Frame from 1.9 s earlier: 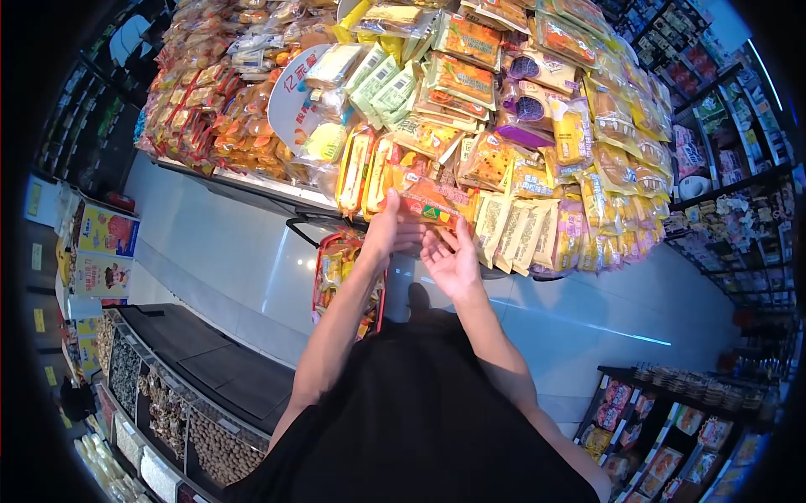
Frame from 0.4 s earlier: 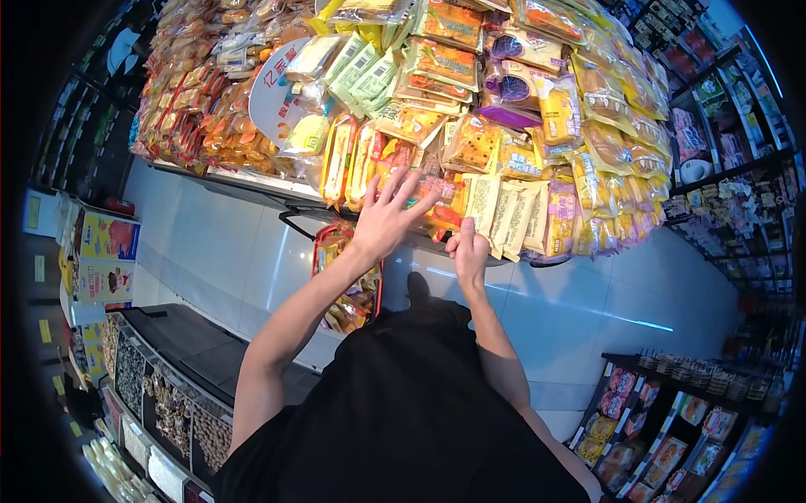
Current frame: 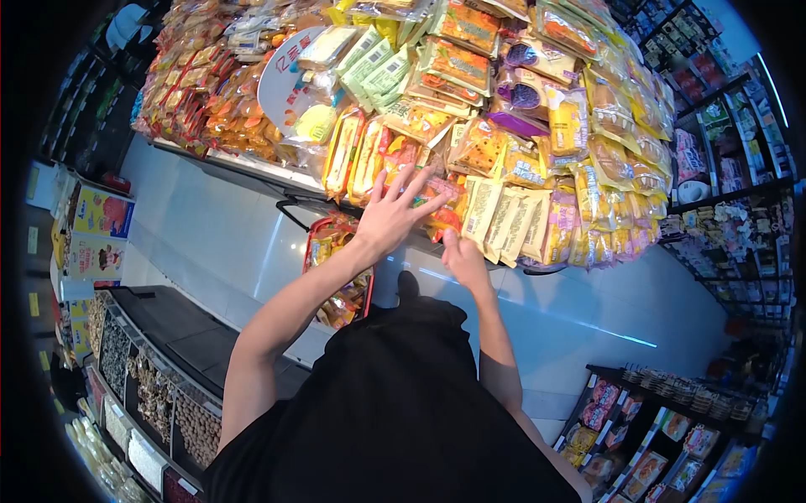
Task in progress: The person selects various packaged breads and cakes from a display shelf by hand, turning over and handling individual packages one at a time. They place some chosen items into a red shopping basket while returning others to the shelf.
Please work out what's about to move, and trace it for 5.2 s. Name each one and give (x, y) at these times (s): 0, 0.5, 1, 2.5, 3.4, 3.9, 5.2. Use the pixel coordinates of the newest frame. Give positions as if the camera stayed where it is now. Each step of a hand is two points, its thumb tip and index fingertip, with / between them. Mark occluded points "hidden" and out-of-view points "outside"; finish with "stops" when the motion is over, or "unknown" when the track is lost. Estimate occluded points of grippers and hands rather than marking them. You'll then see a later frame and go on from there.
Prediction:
red-orange snack packet: (431, 201) (430, 202) (418, 191) stops
yellow and purple bread pack: (568, 123) (568, 123) (568, 123) (528, 199) (520, 143) (607, 205) (644, 208)
left hand: (404, 215)/(447, 194) (419, 229)/(453, 205) (411, 238)/(427, 212) (514, 182)/(512, 189) (521, 121)/(505, 121) (592, 179)/(582, 160) (650, 199)/(633, 208)
right hand: (446, 231)/(446, 261) (449, 261)/(457, 266) (555, 156)/(585, 140) (579, 221)/(573, 200) (610, 209)/(613, 198) (642, 221)/(646, 201) (660, 218)/(668, 206)

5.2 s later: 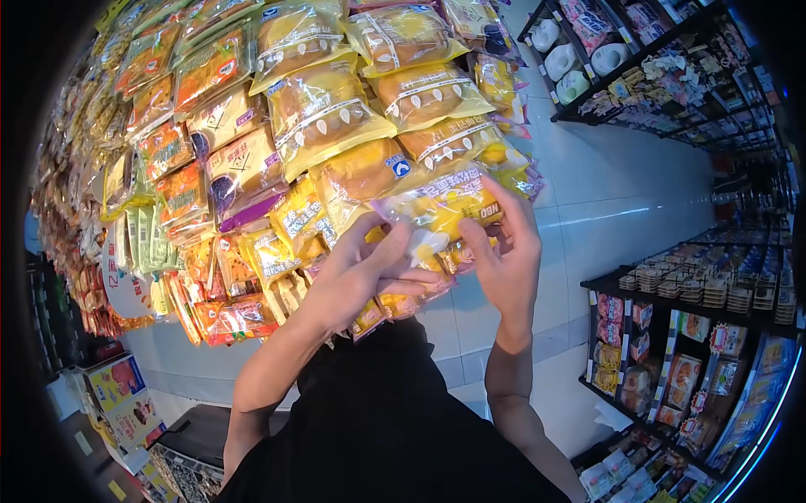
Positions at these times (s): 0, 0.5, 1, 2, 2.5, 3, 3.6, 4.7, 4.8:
yellow and purple bread pack: (441, 211) (435, 211) (407, 230) (391, 231) stops
green-edged orange cake pack: hidden hidden hidden hidden hidden hidden (273, 366) (220, 380) (210, 380)
beige-edged orange cake pack: hidden hidden hidden hidden hidden hidden (283, 375) (226, 391) (220, 389)
lilac-edged orange cake pack: hidden hidden hidden hidden hidden hidden (280, 382) (231, 403) (225, 401)
left hand: (405, 229)/(413, 232) (379, 291)/(373, 267) (371, 292)/(354, 247) (388, 273)/(362, 224) (294, 303)/(274, 279) (235, 401)/(236, 399) (272, 382)/(282, 384) (235, 414)/(235, 400) (233, 414)/(231, 400)
right hand: (462, 227)/(484, 184) (431, 238)/(470, 175) (430, 249)/(430, 190) (415, 258)/(407, 201) (449, 252)/(444, 213) (271, 417)/(255, 405) (291, 383)/(281, 367) (237, 388)/(239, 388) (227, 394)/(227, 393)

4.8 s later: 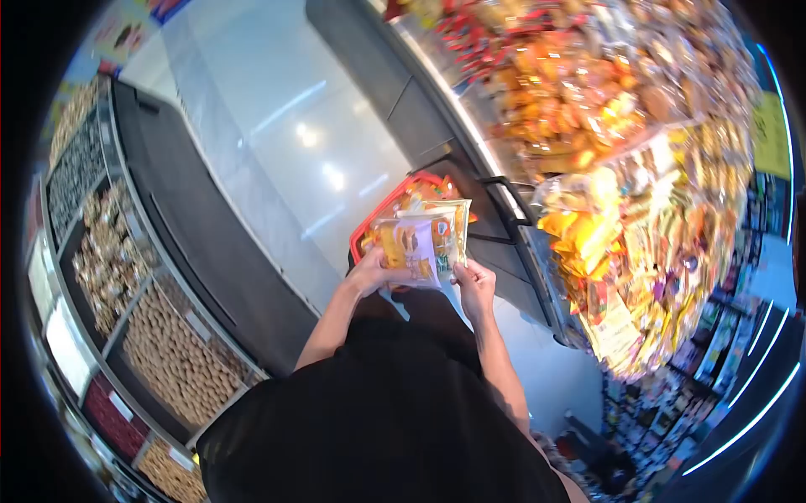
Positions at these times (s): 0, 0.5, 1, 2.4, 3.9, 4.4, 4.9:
green-edged orange cake pack: (455, 229) (588, 294) (643, 361) (681, 240) (692, 243) hidden hidden
beige-edged orange cake pack: (436, 241) (564, 306) (632, 365) (667, 309) (708, 244) (713, 271) hidden
lilac-edged orange cake pack: (407, 249) (525, 276) (606, 358) (648, 291) (676, 276) (694, 272) (717, 271)
left hand: (406, 277)/(411, 256) (515, 318)/(534, 260) (605, 378)/(622, 331) (646, 314)/(647, 291) (677, 263)/(679, 260) (688, 261)/(691, 259) (672, 253)/(659, 251)
right hand: (455, 266)/(450, 263) (573, 342)/(573, 335) (635, 384)/(640, 374) (671, 247)/(690, 232) (680, 260)/(698, 241) (680, 289)/(706, 269) (700, 285)/(720, 262)

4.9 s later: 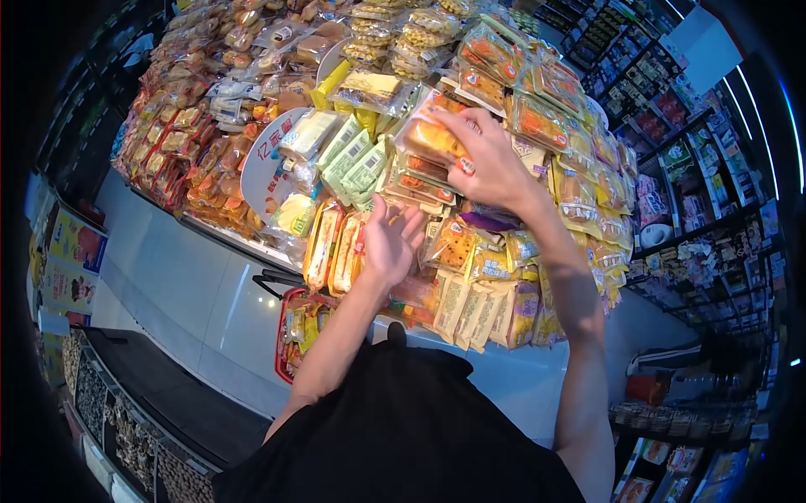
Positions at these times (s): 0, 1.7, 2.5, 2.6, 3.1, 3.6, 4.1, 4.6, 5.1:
lilac-edged orange cake pack: hidden hidden (310, 382) (311, 383) (293, 386) (287, 380) (326, 337) (513, 196) (447, 118)
left hand: (375, 193)/(405, 196) (327, 445)/(329, 447) (306, 394)/(309, 399) (318, 389)/(323, 396) (302, 391)/(303, 398) (274, 396)/(286, 387) (329, 353)/(340, 351) (423, 327)/(427, 295) (367, 338)/(366, 321)
right hand: (456, 170)/(436, 119) (364, 393)/(357, 387) (317, 386)/(318, 384) (327, 393)/(328, 392) (308, 401)/(309, 397) (293, 389)/(307, 378) (339, 380)/(343, 332) (535, 229)/(521, 185) (451, 153)/(447, 103)

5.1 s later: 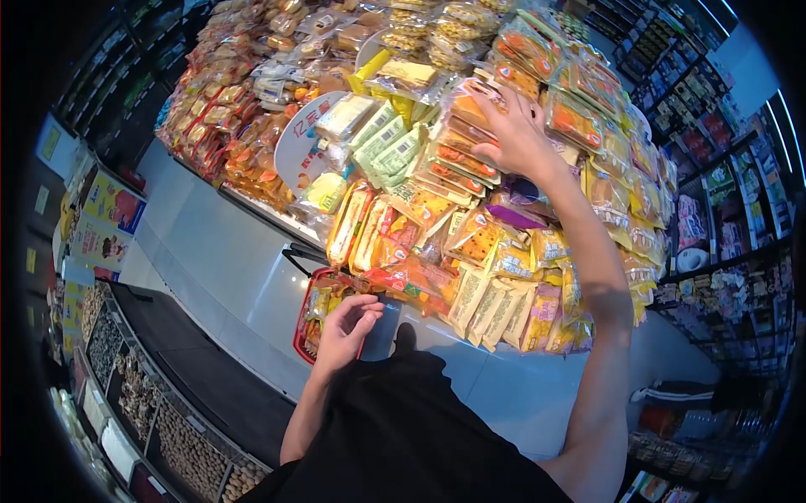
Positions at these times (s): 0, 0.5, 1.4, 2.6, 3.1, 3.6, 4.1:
yellow bread pack with blue lettering: hidden hidden (317, 286) (397, 353) (462, 354) (508, 280) (530, 242)
left hand: (374, 316)/(377, 300) (284, 329)/(284, 323) (250, 387)/(252, 387) (387, 368)/(374, 330) (442, 335)/(448, 331) (481, 255)/(487, 256) (519, 219)/(509, 222)
right hand: (479, 142)/(476, 92) (476, 137)/(472, 94) (306, 295)/(309, 283) (403, 385)/(428, 344) (467, 388)/(491, 348) (532, 319)/(551, 290) (534, 330)/(539, 317)

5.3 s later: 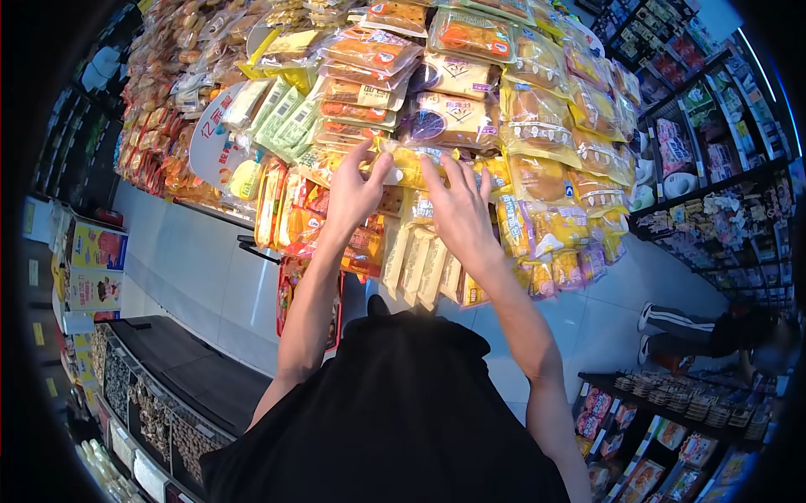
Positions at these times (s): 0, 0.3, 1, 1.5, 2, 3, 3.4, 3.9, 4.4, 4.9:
red-orange snack packet: (315, 256) (315, 256) (315, 256) (315, 256) (315, 256) (315, 256) (315, 256) (308, 262) (251, 293) (208, 333)
long bread in orange wrapper: hidden hidden hidden hidden hidden hidden hidden (301, 272) (254, 313) (215, 339)
left hand: (390, 159)/(368, 144) (390, 191)/(378, 145) (259, 297)/(263, 296) (328, 401)/(333, 404) (292, 394)/(296, 395) (273, 426)/(277, 426) (274, 426)/(277, 427) (273, 424)/(275, 424) (241, 374)/(248, 373) (200, 331)/(222, 311)
right hand: (444, 196)/(428, 159) (416, 192)/(406, 154) (304, 312)/(298, 298) (346, 362)/(341, 356) (384, 350)/(383, 350) (303, 273)/(318, 275) (321, 263)/(331, 266) (312, 266)/(315, 263) (263, 302)/(267, 301) (220, 383)/(219, 373)

